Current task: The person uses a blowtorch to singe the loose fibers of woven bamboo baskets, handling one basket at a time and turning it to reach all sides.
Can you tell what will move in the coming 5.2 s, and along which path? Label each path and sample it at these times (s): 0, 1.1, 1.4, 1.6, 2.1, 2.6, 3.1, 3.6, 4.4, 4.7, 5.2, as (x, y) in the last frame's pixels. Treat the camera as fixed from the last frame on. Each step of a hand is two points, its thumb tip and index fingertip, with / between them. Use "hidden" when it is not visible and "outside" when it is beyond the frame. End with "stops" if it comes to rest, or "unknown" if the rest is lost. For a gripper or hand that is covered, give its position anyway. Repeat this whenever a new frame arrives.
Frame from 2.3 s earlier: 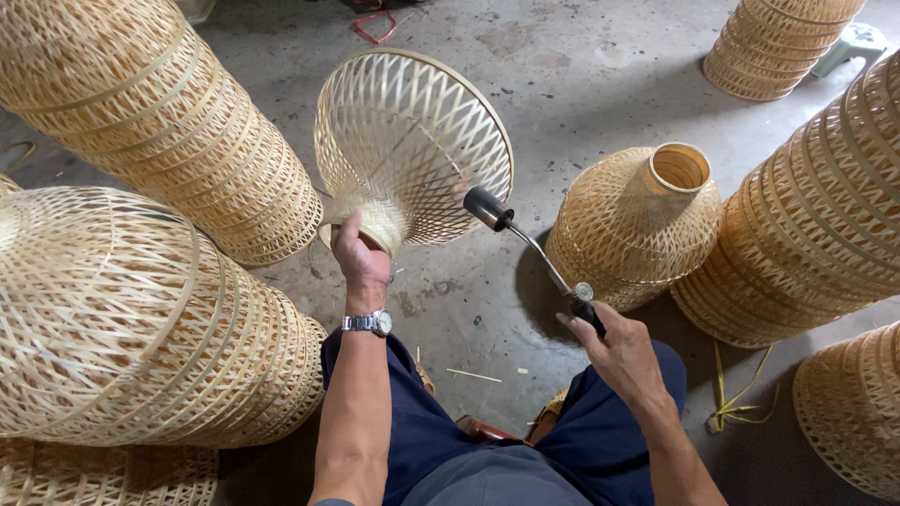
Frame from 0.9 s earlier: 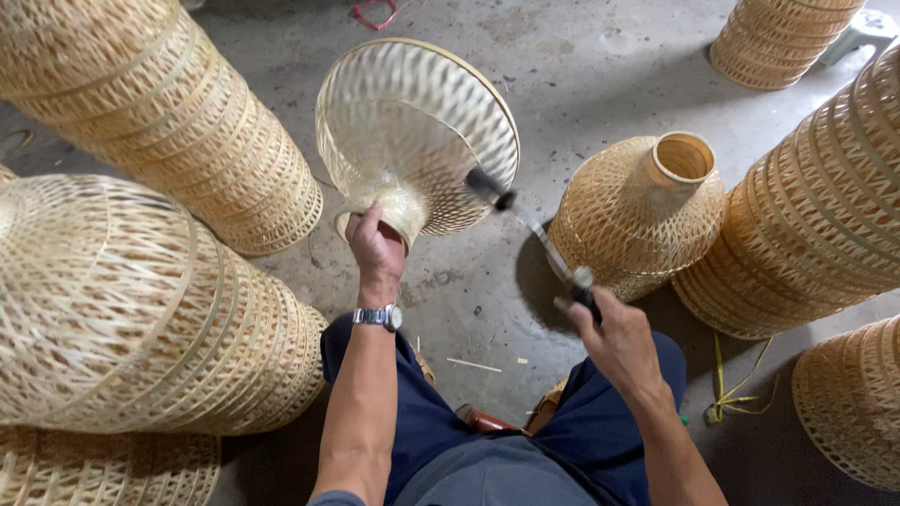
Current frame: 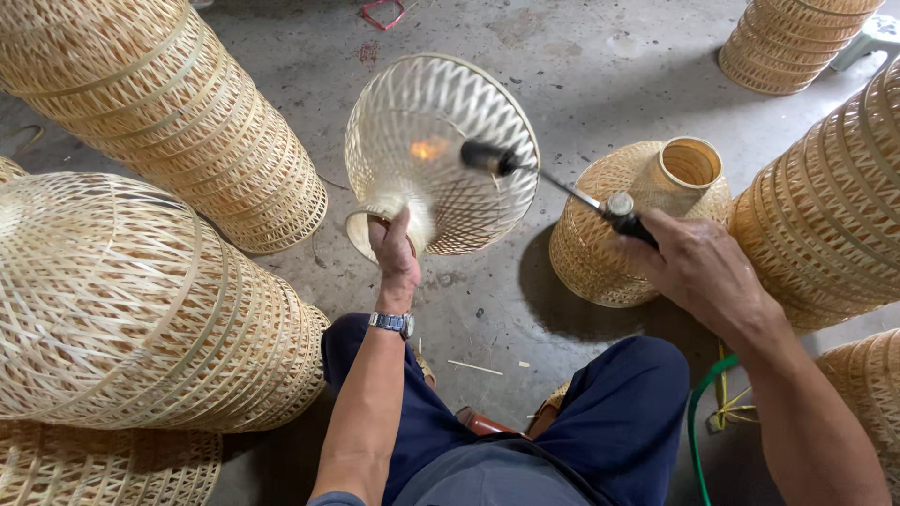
woven bamboo basket: (433, 162) (406, 161) (403, 148) (400, 135) (416, 122) (430, 135) (425, 140) (446, 150) (339, 176) (327, 179) (338, 169)
gas blowtorch: (570, 191) (583, 189) (576, 194) (568, 184) (557, 191) (579, 153) (633, 127) (630, 93) (655, 133) (655, 157) (648, 177)
left hand: (400, 208)/(395, 197) (402, 220)/(406, 221) (413, 224)/(415, 224) (421, 225)/(419, 223) (416, 234)/(427, 214) (405, 241)/(408, 228) (387, 249)/(397, 230) (387, 258)/(399, 238) (337, 263)/(329, 257) (328, 261)/(327, 255) (311, 248)/(325, 237)
right hand: (622, 242)/(646, 246) (632, 244)/(651, 245) (619, 247)/(639, 246) (608, 244)/(629, 242) (614, 241)/(624, 236) (634, 206)/(654, 205) (693, 187)/(719, 187) (695, 150)/(727, 147) (723, 189)/(738, 202) (717, 209)/(725, 213) (704, 227)/(714, 232)

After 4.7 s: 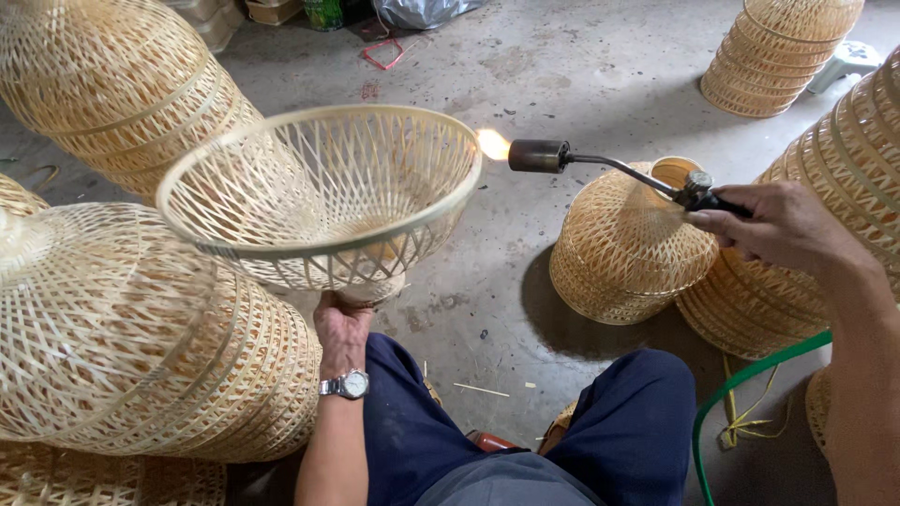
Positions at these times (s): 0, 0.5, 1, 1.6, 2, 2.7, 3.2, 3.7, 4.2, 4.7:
woven bamboo basket: (332, 205) (342, 195) (311, 149) (346, 141) (383, 168) (440, 225) (440, 228) (417, 217) (380, 194) (348, 161)
gas blowtorch: (636, 173) (631, 191) (620, 203) (584, 169) (571, 139) (569, 118) (562, 140) (571, 164) (607, 216) (621, 229)
left hand: (332, 283)/(332, 277) (317, 270)/(330, 260) (259, 233)/(271, 219) (260, 229)/(264, 214) (290, 244)/(299, 242) (346, 252)/(350, 248) (347, 248)/(356, 242) (336, 250)/(337, 243) (309, 254)/(314, 248) (278, 233)/(290, 231)
right hand: (696, 218)/(704, 222) (685, 235)/(696, 240) (682, 249)/(689, 249) (627, 213)/(644, 215) (604, 183)/(630, 192) (613, 166)/(630, 174) (626, 186)/(628, 177) (638, 214)/(653, 205) (678, 266)/(692, 251) (690, 274)/(697, 262)

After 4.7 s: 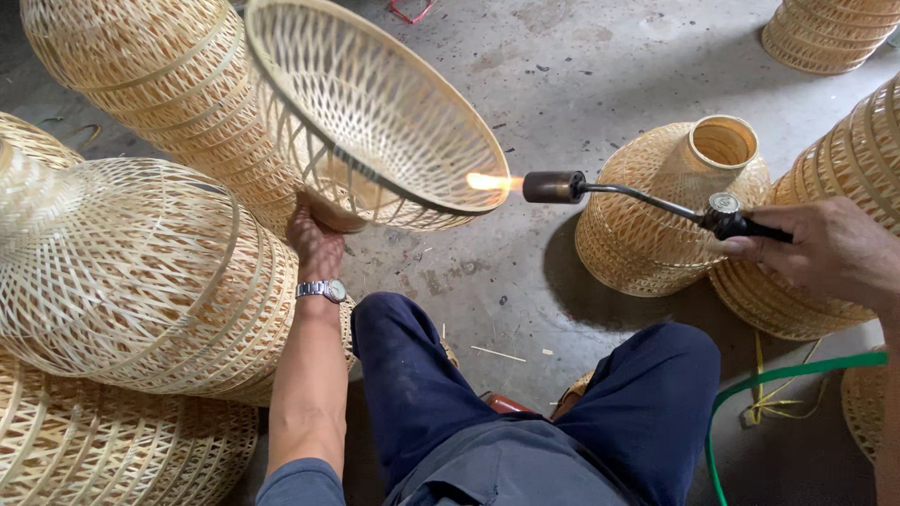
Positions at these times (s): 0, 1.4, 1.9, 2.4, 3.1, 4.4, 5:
woven bamboo basket: (368, 124) (488, 256) (538, 266) (494, 220) (421, 175) (444, 129) (460, 126)
gas blowtorch: (654, 201) (622, 126) (637, 137) (529, 185) (586, 211) (512, 147) (505, 156)
left hand: (299, 198)/(311, 195) (431, 269)/(459, 272) (412, 291)/(437, 290) (389, 252)/(378, 213) (339, 227)/(300, 188) (342, 197)/(302, 153) (350, 188)/(311, 144)
right hand: (728, 252)/(737, 238) (629, 208)/(643, 222) (648, 214)/(663, 221) (580, 235)/(594, 226) (623, 263)/(648, 260) (553, 208)/(570, 202) (555, 214)/(561, 205)

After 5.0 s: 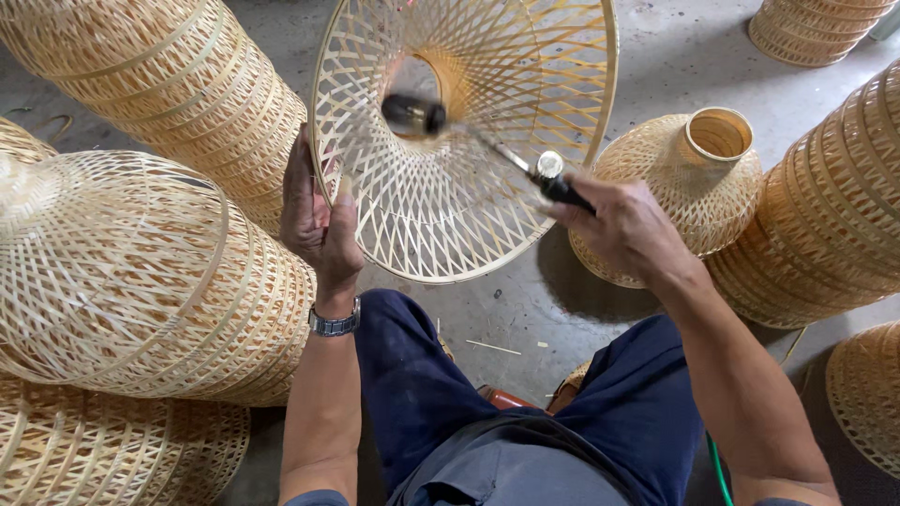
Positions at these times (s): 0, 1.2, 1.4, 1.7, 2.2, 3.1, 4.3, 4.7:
woven bamboo basket: (457, 119) (441, 101) (422, 95) (398, 100) (427, 126) (461, 136) (449, 143) (487, 206)
gas blowtorch: (503, 150) (508, 193) (533, 232) (557, 219) (576, 136) (576, 157) (609, 126) (601, 66)
left hand: (343, 185)/(300, 139) (327, 169)/(288, 127) (310, 163)/(268, 120) (292, 168)/(249, 124) (319, 186)/(278, 144) (346, 184)/(316, 141) (348, 187)/(324, 145) (387, 188)/(385, 148)
right hand: (555, 211)/(561, 201) (571, 254)/(569, 242) (590, 275)/(596, 260) (612, 270)/(620, 258) (616, 200)/(635, 197) (614, 222)/(629, 213) (638, 205)/(649, 198) (612, 169)/(649, 153)

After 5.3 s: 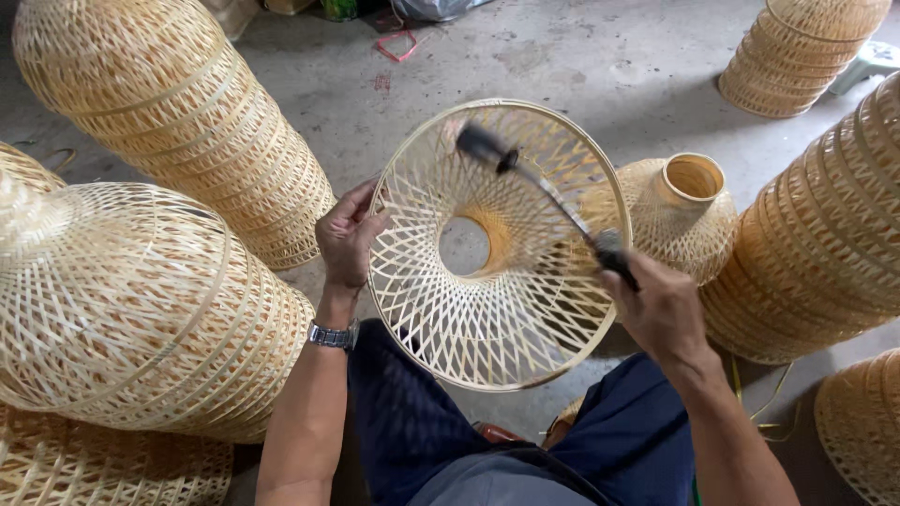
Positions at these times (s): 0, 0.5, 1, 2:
woven bamboo basket: (495, 245) (496, 230) (499, 219) (521, 293)
gas blowtorch: (560, 202) (695, 126) (674, 111) (666, 149)
left hand: (381, 209)/(376, 174) (362, 214)/(354, 177) (341, 210)/(337, 182) (384, 420)/(399, 392)
right hand: (606, 264)/(613, 251) (668, 207)/(688, 227) (661, 198)/(672, 213) (662, 236)/(681, 242)

